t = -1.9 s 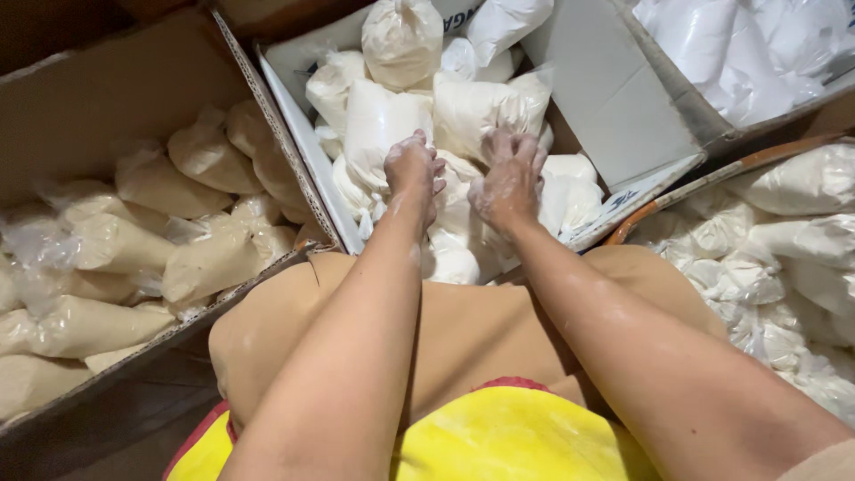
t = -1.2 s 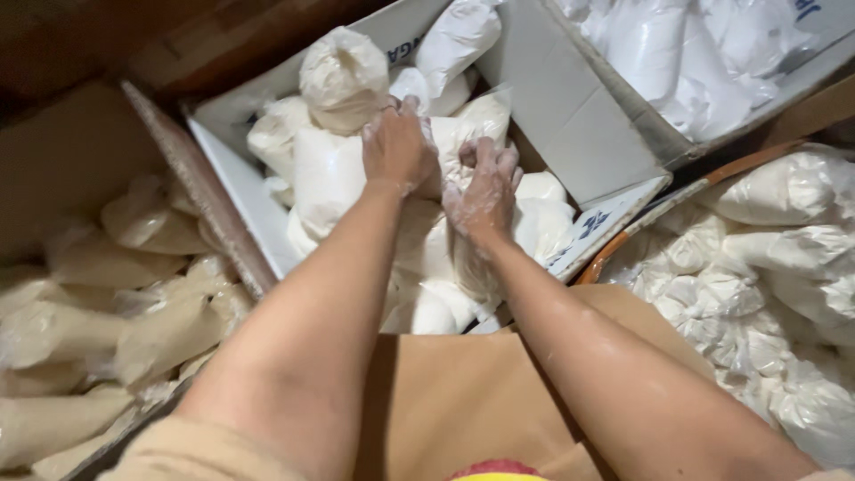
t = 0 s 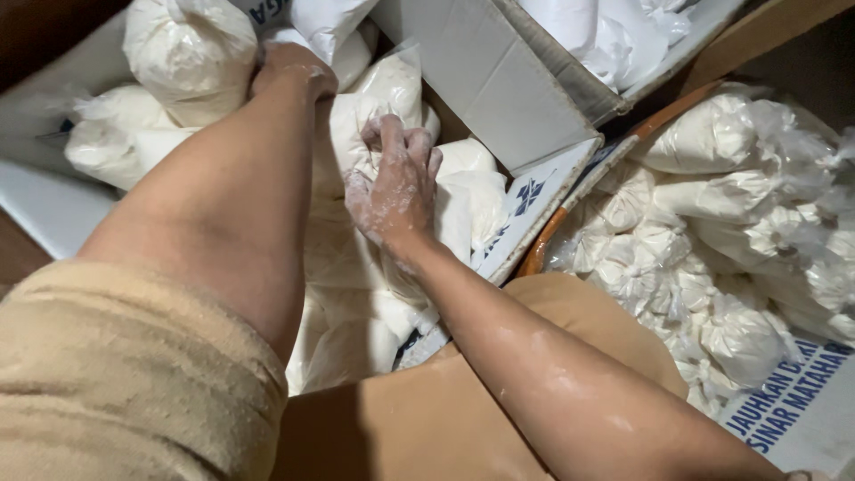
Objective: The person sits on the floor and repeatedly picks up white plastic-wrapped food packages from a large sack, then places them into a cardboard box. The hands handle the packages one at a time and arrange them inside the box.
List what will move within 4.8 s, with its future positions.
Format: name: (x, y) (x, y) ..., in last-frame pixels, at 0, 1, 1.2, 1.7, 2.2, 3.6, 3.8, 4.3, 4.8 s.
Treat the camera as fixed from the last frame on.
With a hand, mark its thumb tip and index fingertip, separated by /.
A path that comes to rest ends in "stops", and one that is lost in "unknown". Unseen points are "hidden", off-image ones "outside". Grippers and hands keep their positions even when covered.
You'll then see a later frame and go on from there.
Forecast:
bright white powder bag: (331, 20) (322, 39) (305, 65) (283, 98) (286, 185) (520, 71) stops
large cream flour bag: (374, 114) (323, 163) (305, 198) (284, 269) stops
left hand: (312, 86)/(301, 82) (307, 91)/(302, 87) (290, 98)/(280, 85) (253, 136)/(233, 115) outside/(87, 162) outside (450, 100)/(413, 62) (358, 284)/(336, 256) (282, 306)/(235, 319)
right hand: (360, 179)/(370, 131) (290, 138)/(341, 109) (287, 140)/(347, 99) (295, 198)/(340, 100) (399, 237)/(321, 233) (552, 37)/(494, 20) (504, 117)/(470, 103) (409, 232)/(396, 221) (327, 288)/(340, 259)

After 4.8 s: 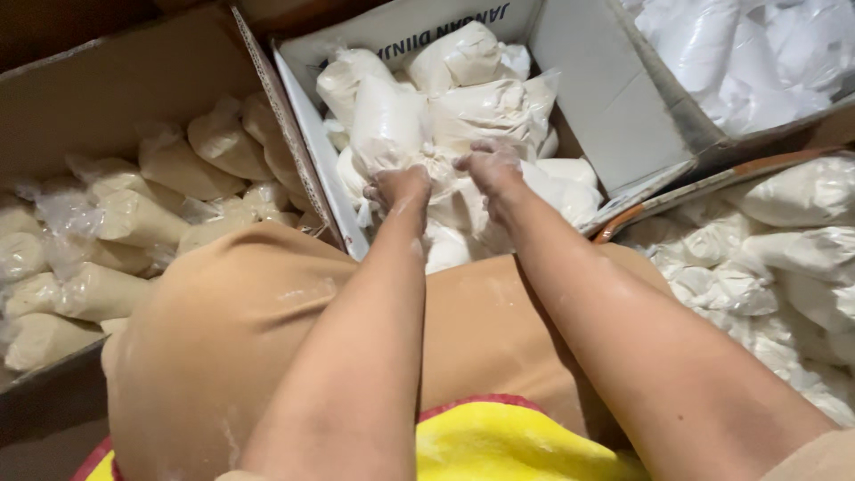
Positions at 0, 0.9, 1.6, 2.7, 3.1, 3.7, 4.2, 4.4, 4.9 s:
large knotted flour bag: (387, 130) (388, 128) (492, 59) (718, 244) (684, 256) (672, 251) (679, 255) (674, 253) (661, 255)
large cream flour bag: (492, 116) (472, 109) (631, 80) (668, 317) (652, 320) (652, 320) (652, 320) (652, 320) (636, 319)
left hand: (418, 170)/(371, 171) (398, 163)/(379, 177) (491, 46)/(499, 62) (737, 244)/(696, 246) (692, 243)/(660, 244) (676, 244)/(648, 245) (680, 245)/(650, 246) (676, 243)/(650, 244) (665, 252)/(641, 248)
right hand: (466, 164)/(479, 152) (485, 116)/(513, 112) (625, 80)/(645, 62) (681, 311)/(674, 299) (688, 335)/(661, 333) (578, 352)/(581, 351) (673, 305)/(664, 295) (655, 288)/(642, 281) (613, 289)/(602, 282)

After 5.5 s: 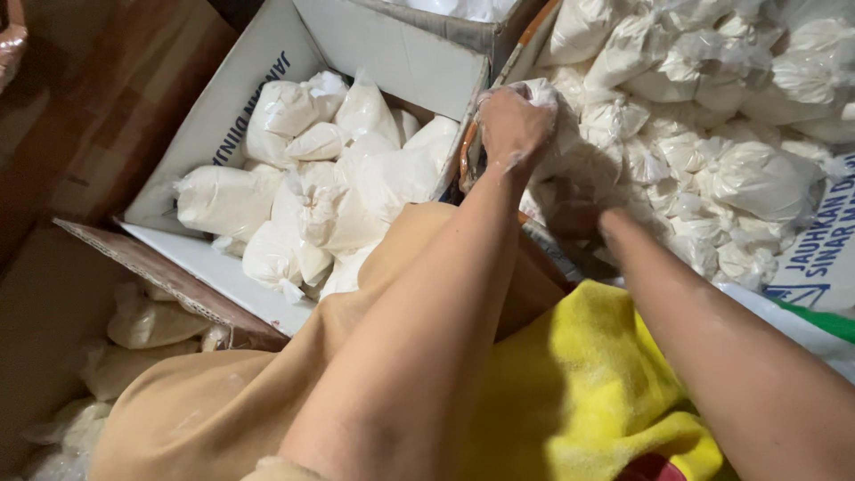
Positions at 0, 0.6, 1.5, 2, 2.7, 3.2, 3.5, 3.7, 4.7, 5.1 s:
large knotted flour bag: (550, 118) (575, 121) (482, 162) (546, 186) stops
large cream flour bag: (564, 200) (601, 248) stops
small knotted flour bag: (765, 180) (767, 185) (771, 193) (794, 246) (823, 277) (783, 319) (750, 326) (741, 332) (763, 361) (763, 361)
left hand: (547, 93)/(539, 103) (596, 58)/(568, 79) (563, 120)/(552, 138) (678, 247)/(676, 224) (753, 446)/(768, 429) (709, 382)/(725, 344) (678, 334)/(678, 324) (676, 333)/(675, 323) (668, 357)/(675, 322) (725, 267)/(713, 262)
right hand: (550, 184)/(540, 181) (622, 67)/(584, 73) (646, 123)/(640, 120) (747, 208)/(748, 199) (842, 264)/(844, 249) (753, 294)/(760, 282) (734, 304)/(741, 268) (727, 328)/(734, 281) (705, 292)/(714, 300) (757, 110)/(820, 58)

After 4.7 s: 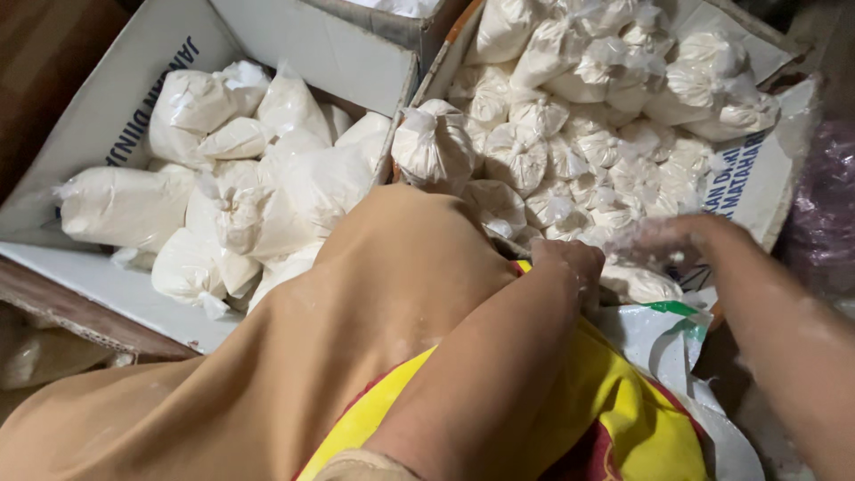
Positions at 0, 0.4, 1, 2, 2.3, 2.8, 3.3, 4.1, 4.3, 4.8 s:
small knotted flour bag: (633, 77) (633, 77) (591, 72) (662, 243) (659, 256) (664, 262) stops
small knotted flour bag: (545, 53) (545, 53) (545, 53) (545, 53) (545, 53) (545, 53) (545, 53) outside (541, 11) (596, 74)
left hand: (583, 307)/(587, 277) (620, 222)/(612, 220) (555, 148)/(555, 153) (543, 146)/(548, 150) (542, 149)/(546, 156) (541, 149)/(543, 154) (545, 75)/(527, 43) (517, 22)/(506, 24) (518, 26)/(508, 31) (560, 45)/(554, 53)
right hand: (611, 249)/(622, 257) (627, 84)/(667, 37) (597, 81)/(609, 45) (656, 233)/(650, 213) (638, 268)/(634, 250) (625, 238)/(628, 225) (550, 65)/(586, 28) (535, 75)/(543, 33) (542, 81)/(539, 52) (612, 103)/(614, 79)

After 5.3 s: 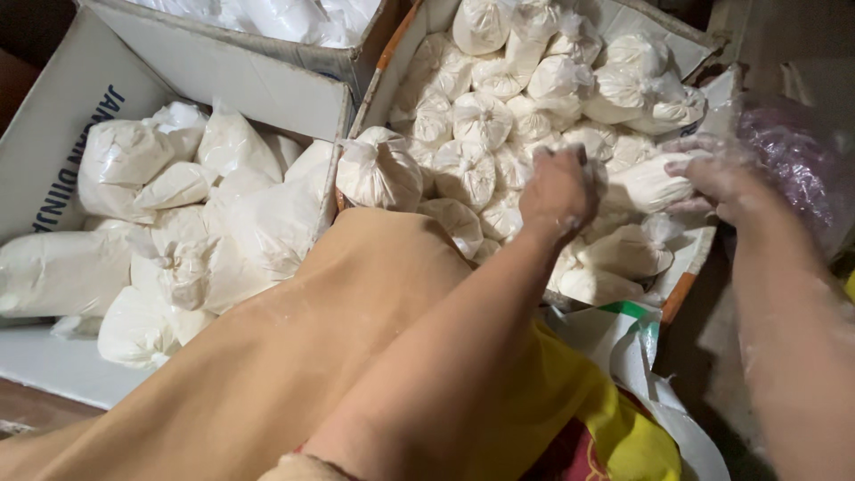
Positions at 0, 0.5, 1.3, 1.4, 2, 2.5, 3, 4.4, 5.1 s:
small knotted flour bag: (644, 184) (633, 209) (648, 250) stops
small knotted flour bag: hidden hidden (573, 210) (574, 213) (571, 182) (566, 174) (549, 181) (657, 201) (651, 212)
left hand: (594, 164)/(584, 161) (567, 207)/(562, 197) (558, 196)/(539, 178) (559, 196)/(537, 181) (620, 245)/(615, 182) (580, 145)/(583, 164) (570, 154)/(551, 175) (583, 202)/(564, 208) (563, 196)/(544, 197)
right hand: (663, 167)/(660, 150) (649, 184)/(663, 181) (585, 174)/(607, 163) (586, 163)/(600, 162) (612, 162)/(581, 155) (614, 165)/(570, 160) (581, 174)/(554, 158) (676, 207)/(668, 180) (576, 98)/(582, 86)

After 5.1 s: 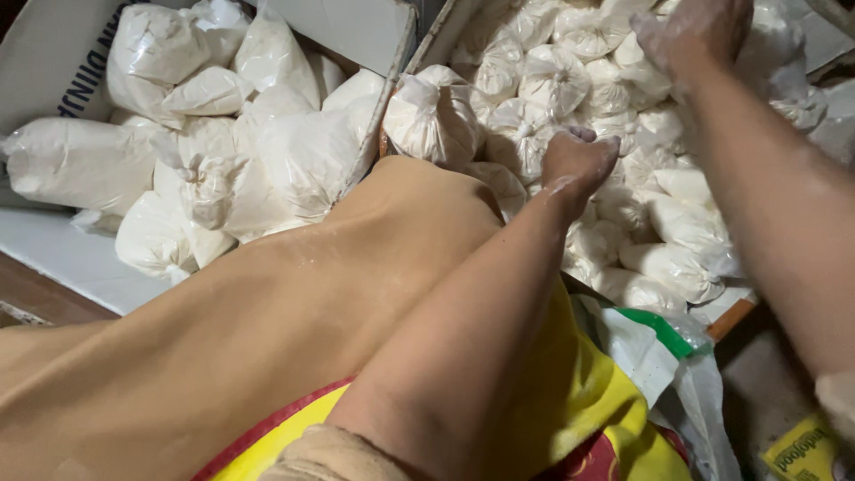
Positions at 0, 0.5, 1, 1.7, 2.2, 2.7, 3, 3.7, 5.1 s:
small knotted flour bag: hidden hidden hidden (598, 55) (665, 148) (638, 184) (664, 162) (724, 132) (750, 128)
left hand: (615, 142)/(590, 142) (588, 127)/(565, 123) (551, 58)/(549, 21) (547, 63)/(556, 49) (626, 92)/(609, 77) (608, 181)/(581, 179) (618, 172)/(599, 159) (672, 141)/(652, 127) (646, 262)/(642, 242)
right hand: (655, 28)/(665, 14) outside unknown

